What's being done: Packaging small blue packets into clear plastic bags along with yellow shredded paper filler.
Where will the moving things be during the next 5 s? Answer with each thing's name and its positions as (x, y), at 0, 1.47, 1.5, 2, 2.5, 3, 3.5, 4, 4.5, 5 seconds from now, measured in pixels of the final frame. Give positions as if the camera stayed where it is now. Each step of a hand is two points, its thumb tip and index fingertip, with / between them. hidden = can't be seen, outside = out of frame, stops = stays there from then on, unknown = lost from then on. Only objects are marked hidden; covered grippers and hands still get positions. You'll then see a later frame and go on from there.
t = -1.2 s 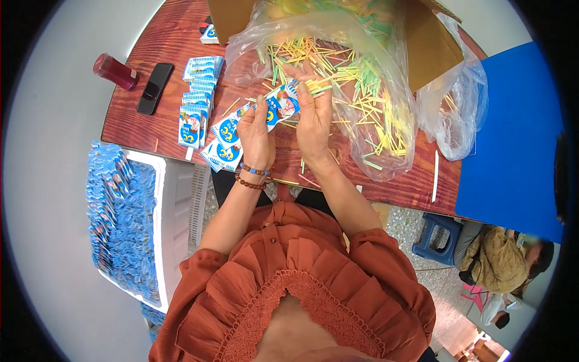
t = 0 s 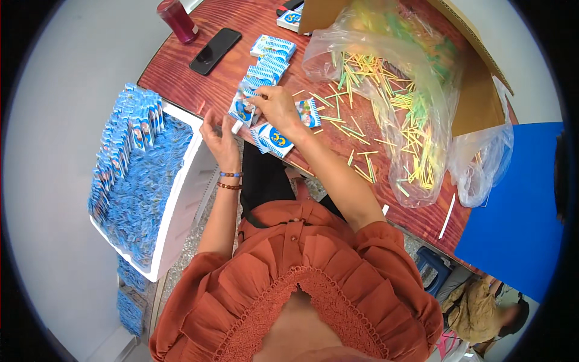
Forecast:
blue and white printed packet: (284, 132) (337, 119) (336, 119) (337, 120) (331, 116) (329, 117) (345, 114) (339, 114) stops
bunch of yellow and green sticks: hidden hidden hidden hidden hidden (403, 96) (416, 99) (387, 103) (374, 104) (369, 106)
left hand: (223, 117)/(216, 112) (320, 107)/(324, 109) (320, 107)/(324, 109) (316, 108)/(324, 114) (310, 106)/(319, 112) (309, 106)/(318, 112) (325, 104)/(334, 107) stops
right hand: (252, 99)/(252, 99) (348, 114)/(344, 118) (349, 114)/(345, 118) (350, 132)/(344, 118) (400, 109)/(400, 90) (399, 104)/(404, 102) (420, 91)/(413, 86) (387, 98)/(377, 93) (374, 100)/(362, 91) (364, 104)/(354, 97)

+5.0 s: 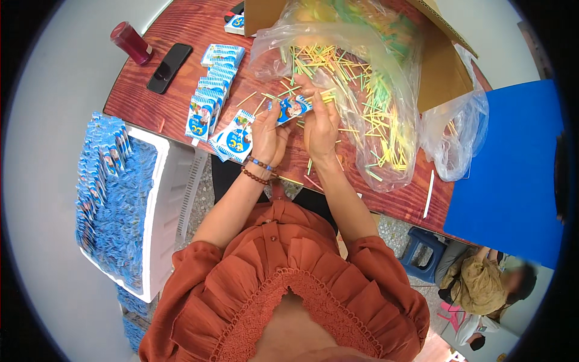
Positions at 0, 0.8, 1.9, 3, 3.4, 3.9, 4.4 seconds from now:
blue and white printed packet: (290, 110) (301, 99) (314, 104) (302, 101) (328, 87) (294, 98) (199, 125)
left hand: (274, 102)/(285, 103) (284, 96)/(296, 94) (295, 101)/(304, 100) (287, 96)/(296, 92) (300, 94)/(300, 88) (277, 99)/(281, 97) (196, 136)/(178, 126)
right hand: (315, 96)/(304, 90) (335, 81)/(320, 74) (347, 86)/(330, 83) (322, 91)/(312, 81) (345, 89)/(339, 85) (307, 99)/(303, 97) (208, 117)/(208, 123)

